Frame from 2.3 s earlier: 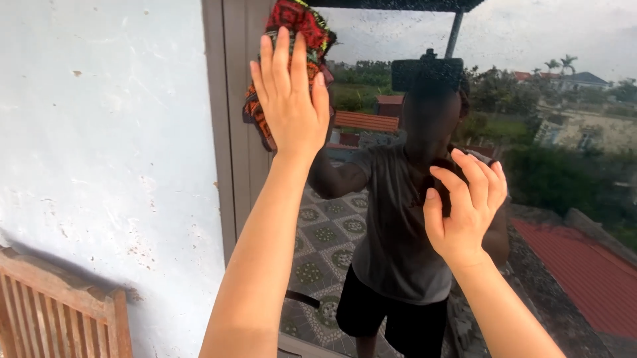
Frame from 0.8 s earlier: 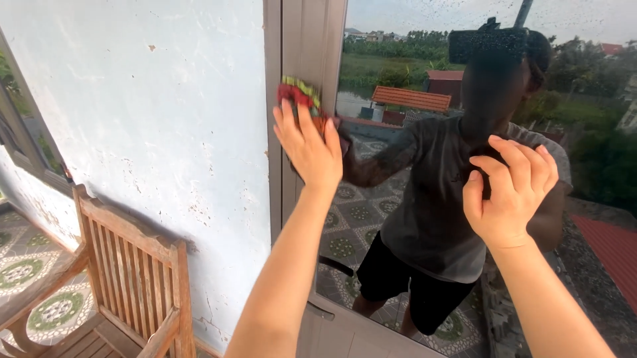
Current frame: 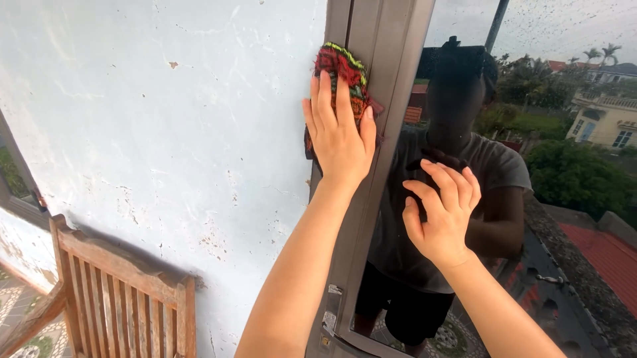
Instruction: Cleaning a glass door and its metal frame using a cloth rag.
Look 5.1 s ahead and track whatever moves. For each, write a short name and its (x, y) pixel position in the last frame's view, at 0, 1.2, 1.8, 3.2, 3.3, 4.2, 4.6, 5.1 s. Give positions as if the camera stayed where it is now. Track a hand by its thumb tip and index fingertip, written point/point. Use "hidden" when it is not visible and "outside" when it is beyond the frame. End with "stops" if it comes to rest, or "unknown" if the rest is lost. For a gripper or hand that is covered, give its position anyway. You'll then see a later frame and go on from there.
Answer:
multicolored patterned cloth rag: (340, 97) (335, 141) outside outside outside outside outside (380, 114)
left hand: (367, 113)/(342, 82) (356, 146)/(349, 115) (306, 63)/(291, 30) (380, 72)/(350, 18) (379, 70)/(348, 17) (368, 82)/(343, 39) (369, 79)/(347, 36) (336, 94)/(314, 38)
right hand: (411, 198)/(408, 183) (346, 169)/(344, 135) outside outside outside outside outside (358, 144)/(360, 96)

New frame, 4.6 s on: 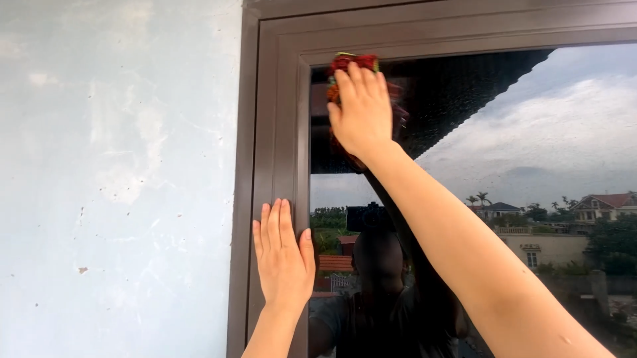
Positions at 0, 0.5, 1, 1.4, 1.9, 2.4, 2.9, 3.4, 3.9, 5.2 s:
multicolored patterned cloth rag: (358, 104) (320, 256) (312, 349) outside (281, 285) (268, 290) outside outside outside outside
left hand: (305, 229)/(282, 201) (280, 246)/(257, 205) outside/(247, 338) outside outside outside outside outside outside outside
right hand: (333, 103)/(343, 66) (305, 287)/(300, 243) unknown

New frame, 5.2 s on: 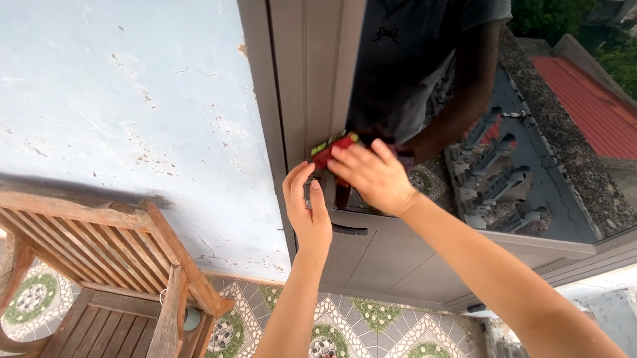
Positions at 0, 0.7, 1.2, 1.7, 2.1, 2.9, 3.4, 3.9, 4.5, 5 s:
multicolored patterned cloth rag: (348, 157) (358, 166) (357, 156) outside (381, 179) (448, 187) (511, 155) outside (555, 152) (465, 176)
left hand: (314, 183)/(313, 167) (323, 183)/(327, 174) (321, 179)/(327, 170) (349, 169)/(357, 158) (350, 176)/(352, 161) (417, 196)/(424, 182) (457, 201)/(465, 189) (486, 202)/(495, 192) (493, 209)/(503, 197) (441, 200)/(448, 188)
right hand: (353, 174)/(334, 157) (351, 180)/(339, 167) (350, 172)/(340, 153) (414, 23)/outside (382, 194)/(366, 184) (455, 207)/(434, 190) (512, 183)/(506, 158) outside (552, 181)/(556, 157) (465, 195)/(458, 175)

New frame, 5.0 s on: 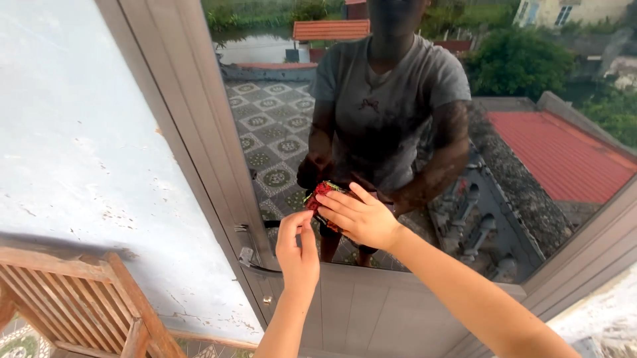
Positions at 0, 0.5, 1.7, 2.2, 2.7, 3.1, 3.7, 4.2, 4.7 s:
multicolored patterned cloth rag: (333, 204) (272, 48) (273, 235) (268, 224) (281, 256) (279, 237) (312, 262) (283, 260) (355, 273)
left hand: (306, 222)/(310, 212) (272, 213)/(276, 202) (269, 262)/(231, 253) (275, 261)/(235, 249) (274, 261)/(236, 249) (273, 263)/(235, 249) (273, 262)/(235, 248) (266, 259)/(232, 246) (278, 263)/(257, 244)
right hand: (341, 220)/(322, 202) (282, 80)/(258, 31) (286, 250)/(265, 239) (278, 237)/(259, 228) (297, 269)/(277, 259) (288, 250)/(270, 240) (316, 276)/(297, 263) (290, 277)/(271, 258) (357, 287)/(340, 262)

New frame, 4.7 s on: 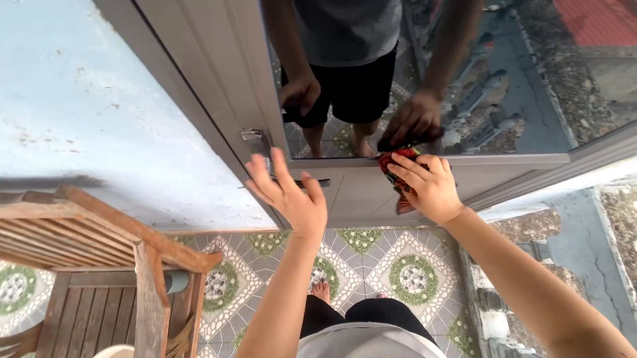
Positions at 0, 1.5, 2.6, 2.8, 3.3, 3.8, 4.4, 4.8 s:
multicolored patterned cloth rag: (403, 174) (319, 116) (487, 127) (426, 117) (457, 132) (342, 125) (341, 75) (407, 62)
left hand: (309, 175)/(279, 155) (336, 115)/(304, 120) (496, 145)/(493, 121) (438, 128)/(410, 117) (475, 134)/(422, 131) (358, 117)/(335, 118) (376, 87)/(332, 69) (404, 93)/(410, 45)
right hand: (403, 189)/(386, 163) (461, 170)/(454, 161) (471, 170)/(468, 158) (473, 172)/(467, 158) (467, 176)/(463, 160) (460, 175)/(454, 165) (509, 119)/(506, 113) (470, 109)/(469, 103)

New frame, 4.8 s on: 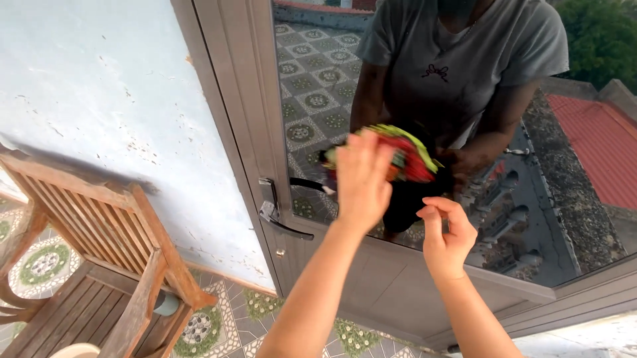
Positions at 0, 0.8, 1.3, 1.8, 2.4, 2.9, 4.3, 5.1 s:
multicolored patterned cloth rag: (383, 159) (292, 76) (290, 49) (365, 88) (444, 40) (339, 21) (576, 139) outside
left hand: (381, 182)/(384, 148) (322, 88)/(282, 54) (325, 61)/(278, 24) (403, 105)/(384, 64) (486, 49)/outside (384, 11)/outside (580, 138)/(607, 115) outside
right hand: (430, 207)/(430, 201) (394, 154)/(388, 150) (384, 158)/(376, 154) (428, 159)/(424, 152) (594, 171)/(609, 153) outside outside outside

